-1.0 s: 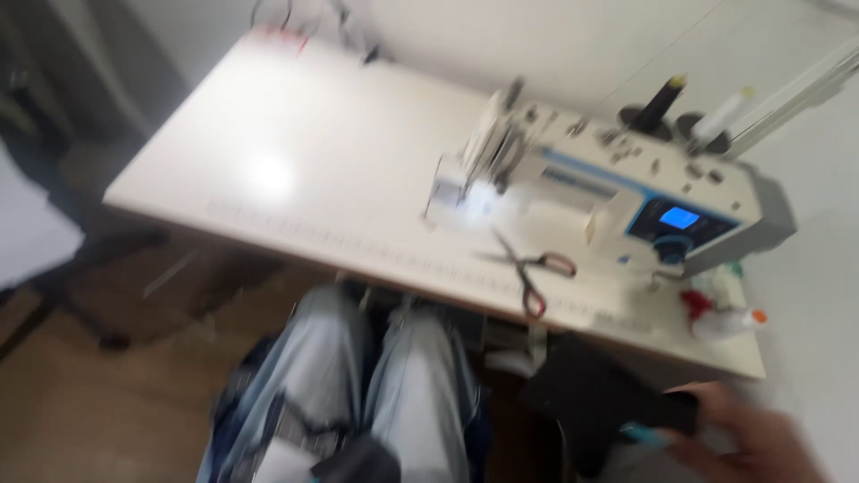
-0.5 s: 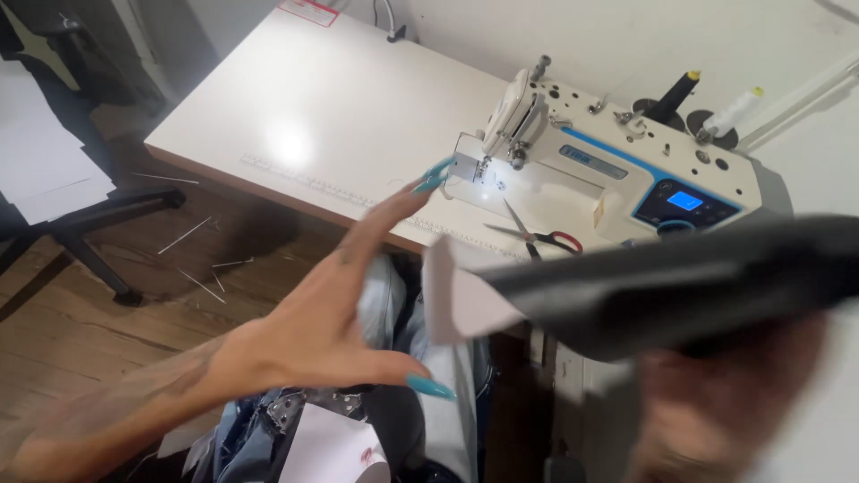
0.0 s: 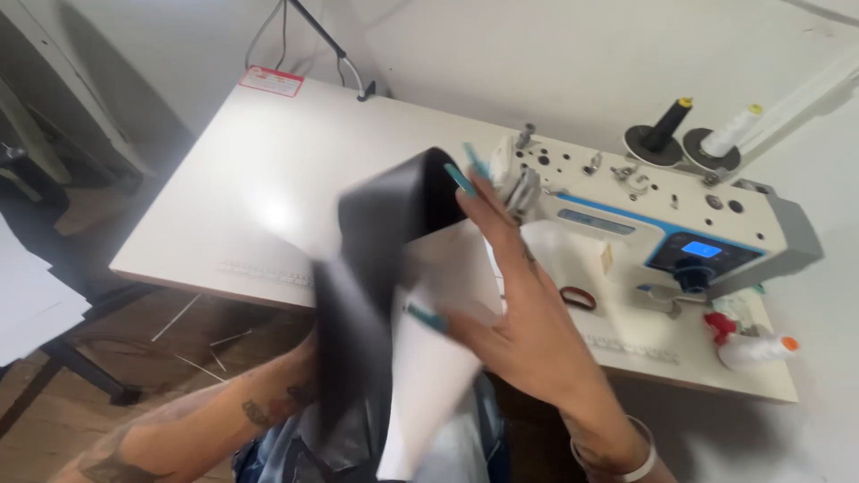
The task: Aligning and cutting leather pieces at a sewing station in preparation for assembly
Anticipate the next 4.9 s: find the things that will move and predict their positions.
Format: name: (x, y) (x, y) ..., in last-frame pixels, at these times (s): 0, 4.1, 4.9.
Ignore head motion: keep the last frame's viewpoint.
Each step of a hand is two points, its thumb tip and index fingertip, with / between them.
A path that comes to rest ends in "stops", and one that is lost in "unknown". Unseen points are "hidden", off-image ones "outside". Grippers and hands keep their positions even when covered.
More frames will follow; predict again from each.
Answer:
long black and white leather strip: (369, 268) (293, 218) (333, 301)
white rectangular leather piece: hidden (280, 375) (281, 409)
left hand: (397, 271)/(411, 275) (298, 230)/(305, 234) (313, 294)/(324, 321)
right hand: (438, 318)/(471, 202) (435, 195)/outside (388, 396)/(405, 299)

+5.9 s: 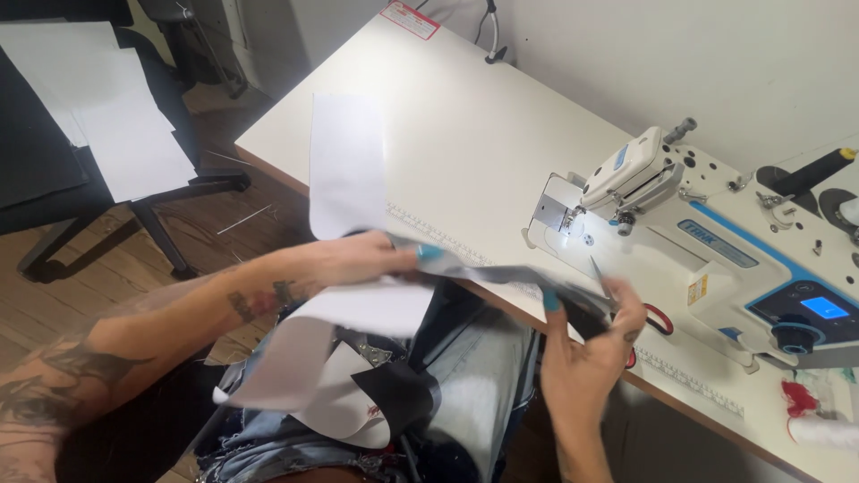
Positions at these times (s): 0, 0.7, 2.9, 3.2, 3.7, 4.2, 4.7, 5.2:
long black and white leather strip: (436, 262) (478, 319) (374, 140) (396, 161) (410, 149) (400, 159) stops
white rectangular leather piece: (329, 329) (377, 325) (473, 215) (480, 224) (483, 213) (476, 217) (468, 220) (464, 227)
left hand: (422, 252)/(406, 290) (411, 234)/(378, 273) (327, 56)/(330, 42) (442, 254)/(484, 182) (465, 258)/(516, 221) (470, 256)/(512, 217) (533, 262)/(569, 235) (521, 164)/(541, 133)
right hand: (556, 303)/(590, 274) (495, 316)/(492, 292) (573, 268)/(570, 278) (556, 257)/(555, 284) (610, 290)/(608, 299) (539, 319)/(562, 287) (505, 327)/(527, 283) (506, 323)/(530, 278)

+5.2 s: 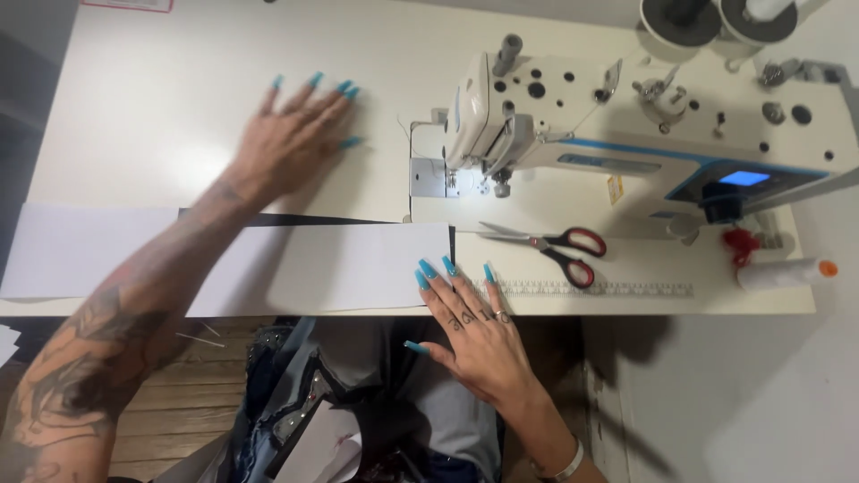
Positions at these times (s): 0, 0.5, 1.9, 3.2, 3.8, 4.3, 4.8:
long black and white leather strip: (168, 241) (168, 241) (204, 255) (197, 250) (200, 250) (199, 254) (191, 258)
white rectangular leather piece: (322, 268) (327, 280) (339, 280) (335, 270) (338, 272) (336, 274) (332, 251)
left hand: (351, 149)/(355, 96) (377, 307)/(417, 290) (388, 320)/(436, 302) (370, 300)/(431, 297) (376, 304)/(432, 300) (400, 340)/(432, 284) (406, 296)/(428, 236)
right hand: (418, 346)/(422, 285) (480, 336)/(462, 338) (463, 318)/(440, 320) (468, 325)/(447, 321) (466, 326)/(448, 334) (450, 321)/(440, 321) (456, 267)/(452, 263)

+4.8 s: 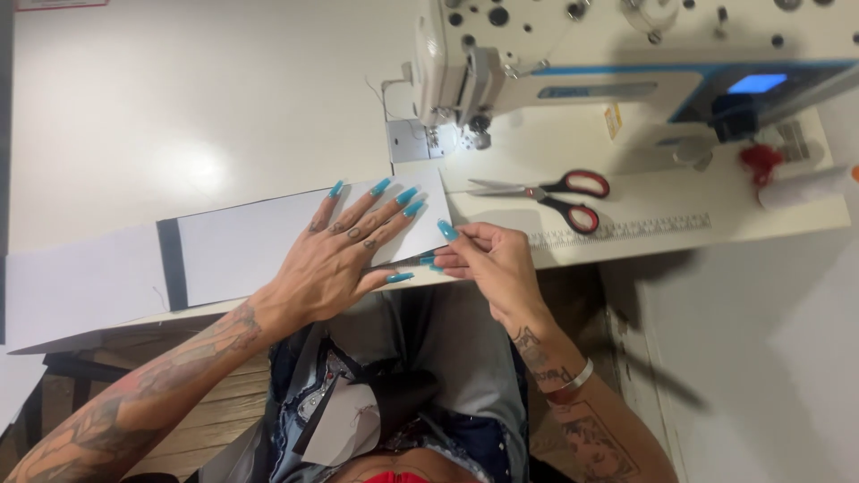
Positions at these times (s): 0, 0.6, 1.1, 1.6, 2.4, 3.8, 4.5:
long black and white leather strip: (172, 264) (177, 215) (175, 200) (171, 196) (172, 190) (157, 244) (152, 250)
white rectangular leather piece: (315, 239) (315, 204) (315, 197) (315, 190) (315, 186) (303, 216) (300, 222)
left hand: (398, 275)/(412, 210) (397, 233)/(414, 186) (395, 236)/(415, 181) (391, 225)/(411, 176) (390, 222)/(413, 173) (395, 244)/(413, 197) (395, 251)/(409, 201)
right hand: (448, 239)/(445, 236) (454, 217)/(472, 200) (448, 218)/(465, 205) (449, 207)/(468, 192) (447, 208)/(466, 191) (436, 282)/(437, 227) (436, 283)/(435, 236)

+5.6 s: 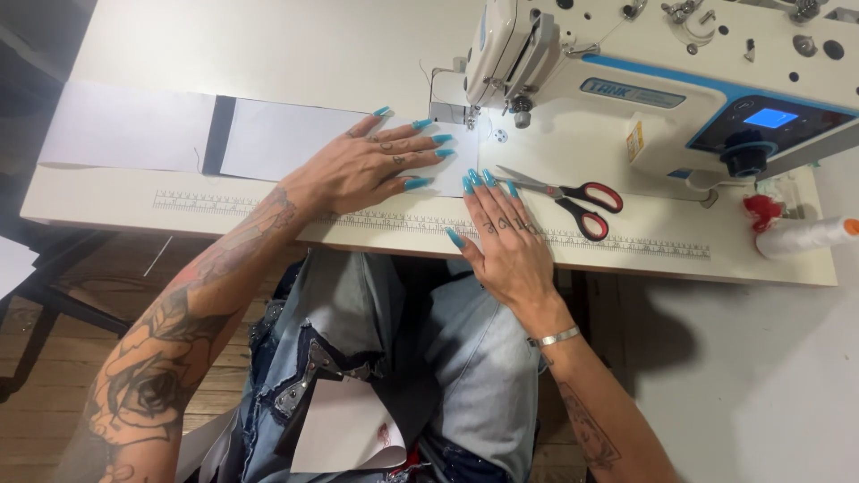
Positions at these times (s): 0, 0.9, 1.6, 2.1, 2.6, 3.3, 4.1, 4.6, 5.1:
long black and white leather strip: (219, 134) (218, 126) (220, 125) (222, 119) (219, 116) (223, 115) (228, 103) (233, 90) (241, 66)
white rectangular leather piece: (349, 150) (352, 141) (351, 139) (352, 134) (351, 133) (353, 134) (358, 119) (358, 106) (362, 86)
left hand: (423, 182)/(447, 153) (423, 177)/(448, 152) (421, 174)/(447, 148) (420, 171)/(446, 144) (413, 164)/(445, 137) (417, 167)/(448, 138) (422, 155)/(446, 132) (411, 137)/(444, 114) (412, 117)/(444, 97)
right hand: (454, 237)/(466, 191) (455, 235)/(464, 187) (452, 231)/(465, 182) (454, 230)/(468, 179) (678, 197)/(693, 173) (666, 210)/(680, 184) (585, 235)/(596, 188) (653, 201)/(680, 170) (667, 197)/(694, 170)

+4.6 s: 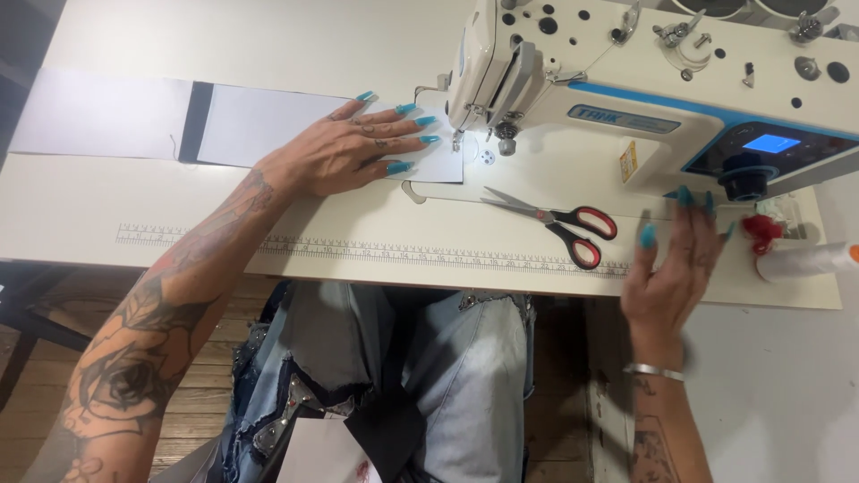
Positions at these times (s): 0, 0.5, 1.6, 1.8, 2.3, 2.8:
long black and white leather strip: (195, 122) (204, 95) (208, 85) (205, 89) (206, 78) (203, 76)
white rectangular leather piece: (333, 134) (338, 112) (336, 105) (334, 106) (333, 92) (335, 89)
left hand: (391, 166)/(426, 140) (393, 143)/(426, 121) (393, 141)/(427, 115) (394, 141)/(427, 114) (392, 124)/(424, 100) (392, 88)/(402, 47)
right hand: (648, 234)/(676, 200) (662, 231)/(692, 201) (656, 231)/(662, 217) (655, 231)/(690, 202) (655, 232)/(690, 203) (654, 236)/(689, 215)

